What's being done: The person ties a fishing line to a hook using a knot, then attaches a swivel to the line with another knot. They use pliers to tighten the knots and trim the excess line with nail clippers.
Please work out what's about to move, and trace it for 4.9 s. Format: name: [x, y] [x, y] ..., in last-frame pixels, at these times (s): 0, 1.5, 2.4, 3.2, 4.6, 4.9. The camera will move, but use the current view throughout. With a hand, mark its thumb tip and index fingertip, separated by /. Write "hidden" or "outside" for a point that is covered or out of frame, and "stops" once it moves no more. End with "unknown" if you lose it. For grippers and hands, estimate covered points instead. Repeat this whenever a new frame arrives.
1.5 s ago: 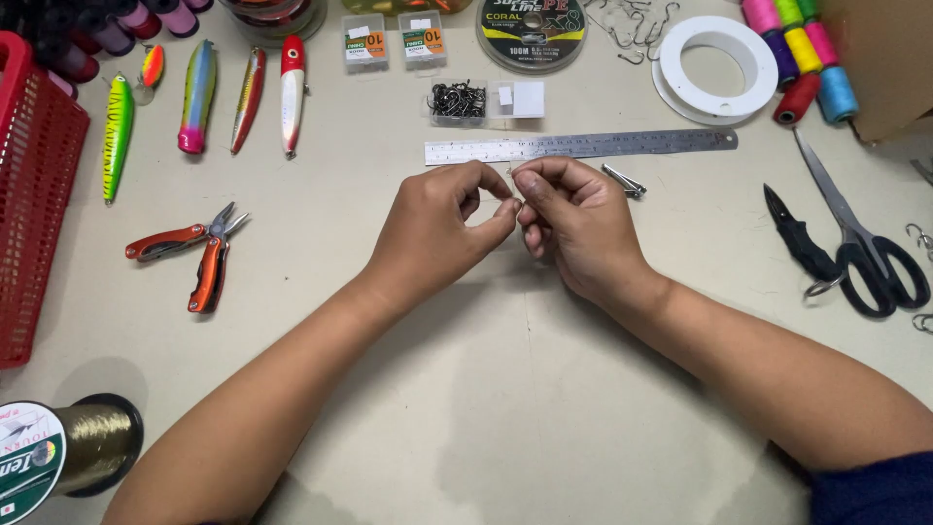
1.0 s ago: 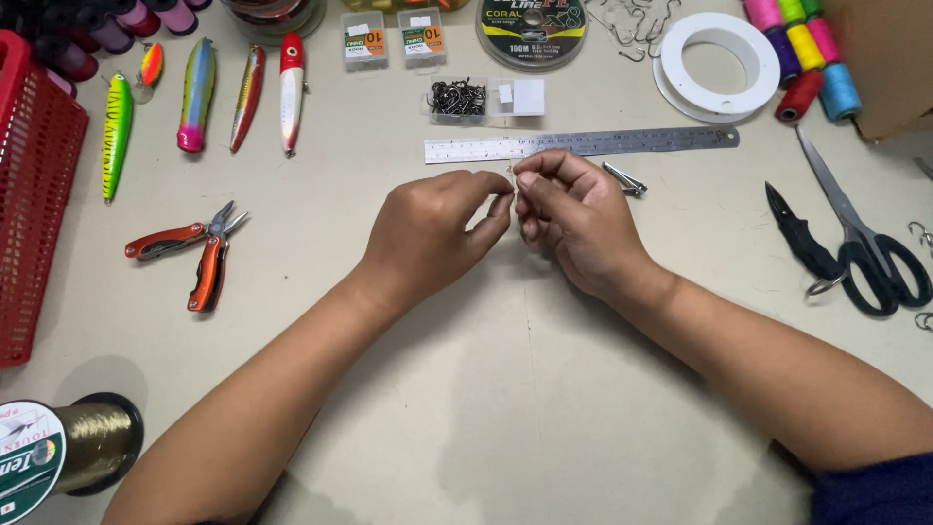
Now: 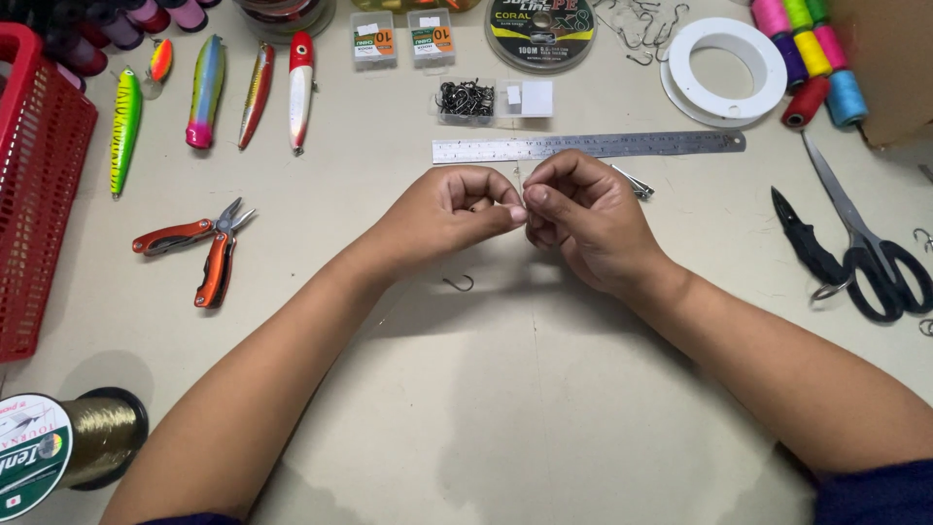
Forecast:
clear fishing line with dark hooks: [522, 216] [518, 207] [518, 193] [520, 201] [505, 191] [508, 185]
left hand: [519, 216]/[521, 216] [511, 200]/[526, 205] [500, 198]/[506, 201] [501, 206]/[507, 207] [475, 171]/[489, 195] [482, 173]/[482, 203]
right hand: [531, 192]/[529, 185] [522, 216]/[529, 178] [541, 174]/[538, 173] [550, 188]/[556, 167] [532, 182]/[528, 184] [531, 185]/[527, 184]

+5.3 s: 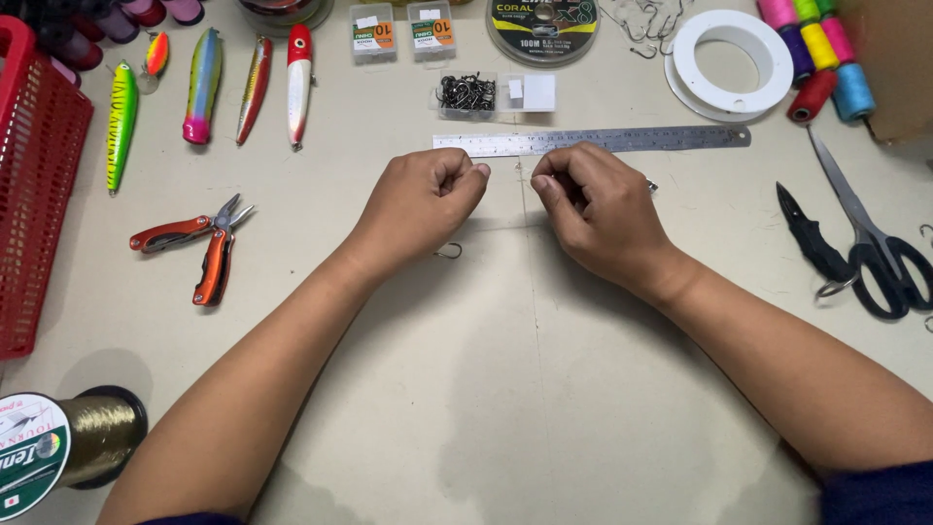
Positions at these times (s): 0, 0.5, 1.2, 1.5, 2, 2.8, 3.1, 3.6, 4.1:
clear fishing line with dark hooks: [510, 178] [498, 178] [516, 172] [519, 169] [466, 211] [516, 197] [516, 197] [526, 174] [476, 219]
left hand: [474, 169]/[466, 203] [476, 166]/[463, 206] [476, 160]/[467, 200] [482, 160]/[480, 173] [427, 153]/[455, 123] [492, 183]/[502, 154] [491, 183]/[492, 162] [500, 168]/[499, 147] [481, 142]/[481, 95]
right hand: [541, 173]/[536, 175] [521, 194]/[520, 185] [548, 178]/[546, 175] [554, 172]/[547, 169] [548, 176]/[542, 173] [531, 196]/[529, 192] [534, 192]/[531, 191] [547, 175]/[542, 171] [544, 188]/[536, 176]

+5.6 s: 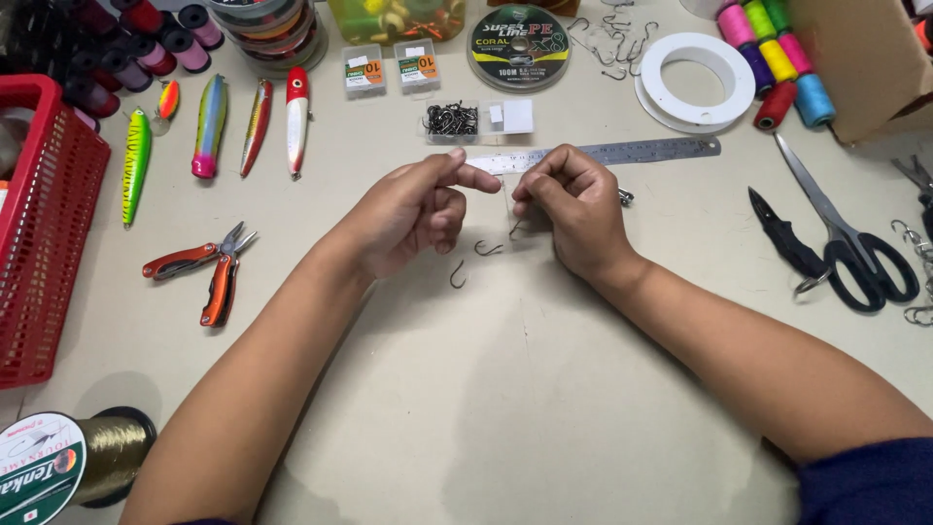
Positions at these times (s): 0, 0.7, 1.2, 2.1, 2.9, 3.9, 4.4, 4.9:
clear fishing line with dark hooks: [493, 245] [562, 253] [595, 260] [526, 203] [520, 225] [528, 226] [515, 220] [518, 221]
left hand: [458, 153]/[494, 184] [488, 198]/[500, 213] [472, 196]/[482, 209] [449, 177]/[460, 188] [511, 224]/[517, 231] [509, 212]/[516, 228] [508, 207]/[514, 216] [505, 218]/[512, 209]
right hand: [526, 179]/[530, 191] [563, 209]/[560, 201] [562, 200]/[559, 195] [542, 202]/[543, 198] [528, 218]/[523, 212] [534, 212]/[529, 200] [525, 219]/[523, 215] [526, 217]/[523, 218]

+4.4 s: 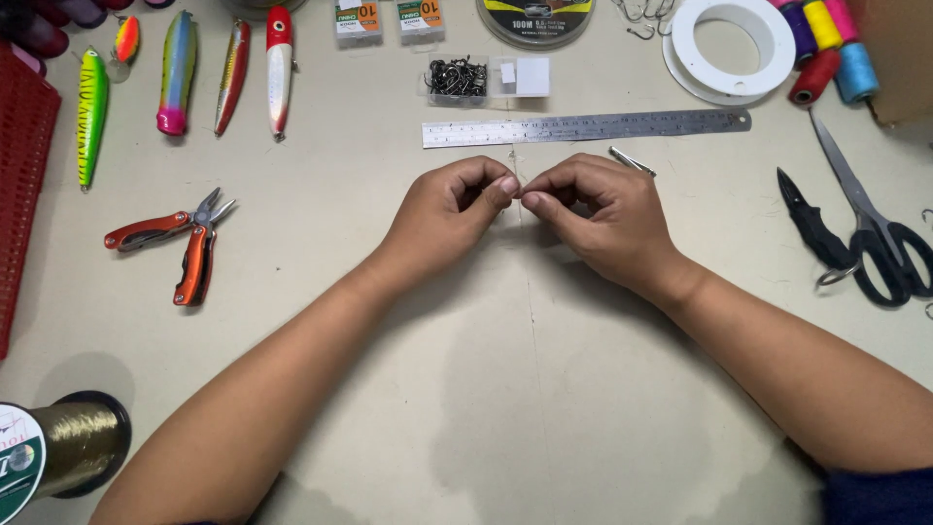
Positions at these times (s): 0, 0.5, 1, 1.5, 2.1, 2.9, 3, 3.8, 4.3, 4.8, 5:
clear fishing line with dark hooks: [519, 194] [522, 196] [552, 235] [551, 237] [530, 220] [541, 230] [541, 229] [515, 177] [526, 214] stops
left hand: [512, 179]/[517, 190] [507, 192]/[516, 182] [502, 185]/[509, 182] [498, 180]/[502, 178] [497, 177]/[502, 174] [498, 181]/[505, 178] [500, 184]/[507, 180] [502, 184]/[508, 173] [506, 184]/[516, 174] [506, 185]/[513, 180] [503, 186]/[514, 183]
right hand: [531, 194]/[528, 189] [531, 192]/[527, 192] [538, 180]/[525, 166] [565, 149]/[562, 124] [527, 194]/[515, 154] [524, 184]/[523, 175] [526, 179]/[525, 171] [528, 178]/[519, 175] [533, 180]/[523, 180] stops

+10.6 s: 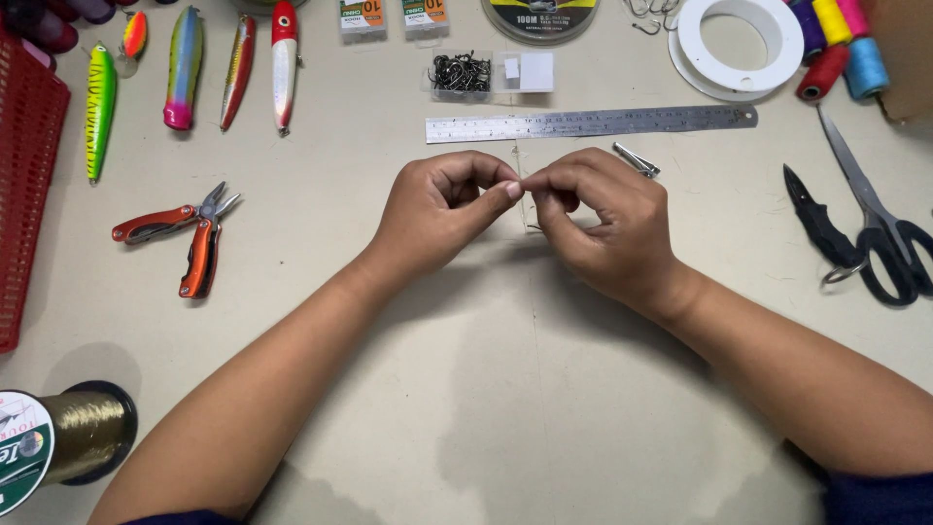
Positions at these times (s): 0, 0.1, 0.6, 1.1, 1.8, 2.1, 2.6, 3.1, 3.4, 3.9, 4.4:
clear fishing line with dark hooks: [532, 222] [530, 220] [529, 219] [527, 220] [527, 224] [529, 224] [536, 227] [527, 199] stops
left hand: [509, 190]/[513, 186] [509, 191]/[513, 187] [517, 194]/[520, 191] [514, 191]/[519, 184] [512, 197]/[521, 189] [513, 201]/[517, 196] [516, 209]/[523, 207] [505, 200]/[511, 191] [511, 204]/[513, 195] [509, 214]/[511, 204] [508, 204]/[512, 199]

